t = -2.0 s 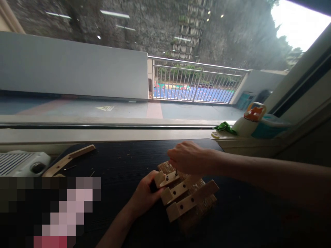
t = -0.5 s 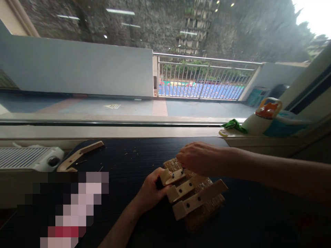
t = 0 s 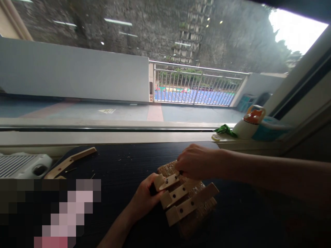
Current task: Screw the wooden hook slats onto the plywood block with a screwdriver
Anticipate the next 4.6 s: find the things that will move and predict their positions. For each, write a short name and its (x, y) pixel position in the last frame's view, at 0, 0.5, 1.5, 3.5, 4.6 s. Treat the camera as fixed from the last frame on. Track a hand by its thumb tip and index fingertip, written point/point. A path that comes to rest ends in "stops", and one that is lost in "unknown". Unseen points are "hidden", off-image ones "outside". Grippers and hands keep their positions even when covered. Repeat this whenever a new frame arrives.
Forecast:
black-handled screwdriver: (180, 172) (180, 167) (181, 166) (186, 157) (178, 175)
wooden hook rack with three slats: (183, 191) (182, 191) (182, 191) (181, 180) (185, 192)
left hand: (165, 191)/(165, 186) (164, 190)/(165, 185) (164, 190)/(165, 185) (165, 194)/(168, 177) (166, 191)/(170, 182)
right hand: (185, 171)/(187, 173) (182, 168)/(184, 170) (184, 168)/(187, 169) (187, 161)/(184, 163) (185, 171)/(189, 175)

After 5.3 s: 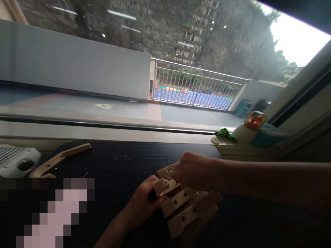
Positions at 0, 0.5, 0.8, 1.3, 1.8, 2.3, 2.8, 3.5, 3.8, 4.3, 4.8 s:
black-handled screwdriver: (178, 177) (178, 176) (183, 176) (181, 176) (192, 173) (187, 175) (184, 178) (187, 171) (183, 176) (182, 174) (182, 178)
left hand: (165, 196)/(169, 186) (166, 194)/(167, 191) (165, 195)/(168, 189) (165, 194)/(168, 186) (167, 197)/(170, 185) (166, 196)/(169, 185) (166, 196)/(169, 187) (166, 197)/(167, 191) stops
right hand: (185, 178)/(187, 182) (184, 175)/(184, 175) (185, 180)/(184, 174) (185, 176)/(186, 176) (196, 175)/(190, 175) (188, 178)/(185, 179) (187, 180)/(187, 183) (191, 173)/(193, 177) (188, 175)/(189, 179) (186, 176)/(185, 178) (191, 176)/(189, 179)

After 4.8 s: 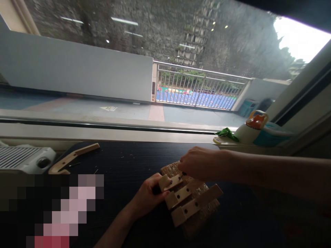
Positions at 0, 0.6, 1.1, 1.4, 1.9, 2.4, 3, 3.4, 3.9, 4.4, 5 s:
black-handled screwdriver: (184, 173) (184, 166) (183, 170) (189, 159) (182, 169) (179, 171) (177, 171) (176, 170) (177, 171) (175, 172) (174, 172)
right hand: (192, 171)/(191, 174) (187, 167)/(188, 168) (187, 167)/(189, 170) (191, 161)/(191, 162) (185, 172)/(183, 173) (182, 174)/(180, 175) (178, 175)/(177, 177) (180, 173)/(179, 176) (179, 175)/(178, 173) (175, 175)/(178, 173) (178, 173)/(179, 175)

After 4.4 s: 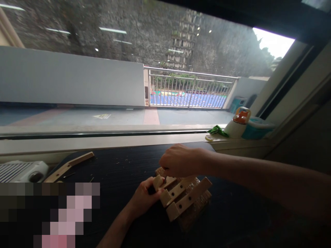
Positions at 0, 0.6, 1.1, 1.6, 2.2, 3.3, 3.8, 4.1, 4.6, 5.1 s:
black-handled screwdriver: (167, 170) (166, 170) (165, 173) (167, 169) (169, 164) (171, 165) (169, 163) (169, 163) (168, 162) (171, 161)
left hand: (164, 189)/(165, 183) (164, 190)/(165, 183) (164, 190)/(165, 184) (165, 191)/(166, 183) (166, 184)/(167, 177) (167, 184)/(168, 175) (167, 178)/(164, 177) stops
right hand: (166, 173)/(170, 171) (169, 171)/(171, 172) (173, 170)/(171, 173) (167, 175)/(169, 169) (170, 166)/(172, 166) (175, 168)/(170, 166) (171, 164)/(172, 161) (175, 162)/(169, 164) (172, 163)/(167, 163) (172, 159)/(169, 161)

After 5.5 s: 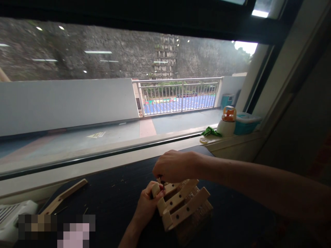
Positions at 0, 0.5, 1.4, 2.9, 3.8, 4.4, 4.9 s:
black-handled screwdriver: (161, 178) (161, 178) (162, 176) (166, 162) (164, 165) stops
wooden hook rack with three slats: (179, 198) (180, 198) (180, 197) (179, 186) stops
left hand: (165, 191)/(163, 191) (165, 191)/(163, 191) (165, 190)/(163, 191) (165, 179)/(164, 180) stops
right hand: (166, 178)/(162, 180) (165, 180)/(164, 179) (165, 175)/(159, 176) (165, 158)/(161, 157) (164, 160)/(157, 158) stops

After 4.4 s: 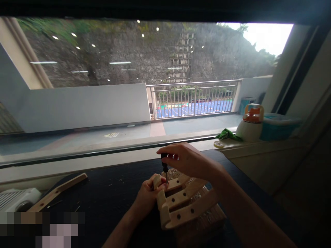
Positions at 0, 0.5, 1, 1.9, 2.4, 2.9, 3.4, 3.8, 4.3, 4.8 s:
left hand: (169, 184)/(166, 186) (169, 184)/(166, 186) (167, 188)/(167, 182) (166, 198)/(166, 173) (165, 198)/(165, 173) (161, 181)/(164, 172) (162, 178)/(166, 177) (165, 181)/(167, 175) (168, 186)/(167, 180) (170, 183)/(168, 180)

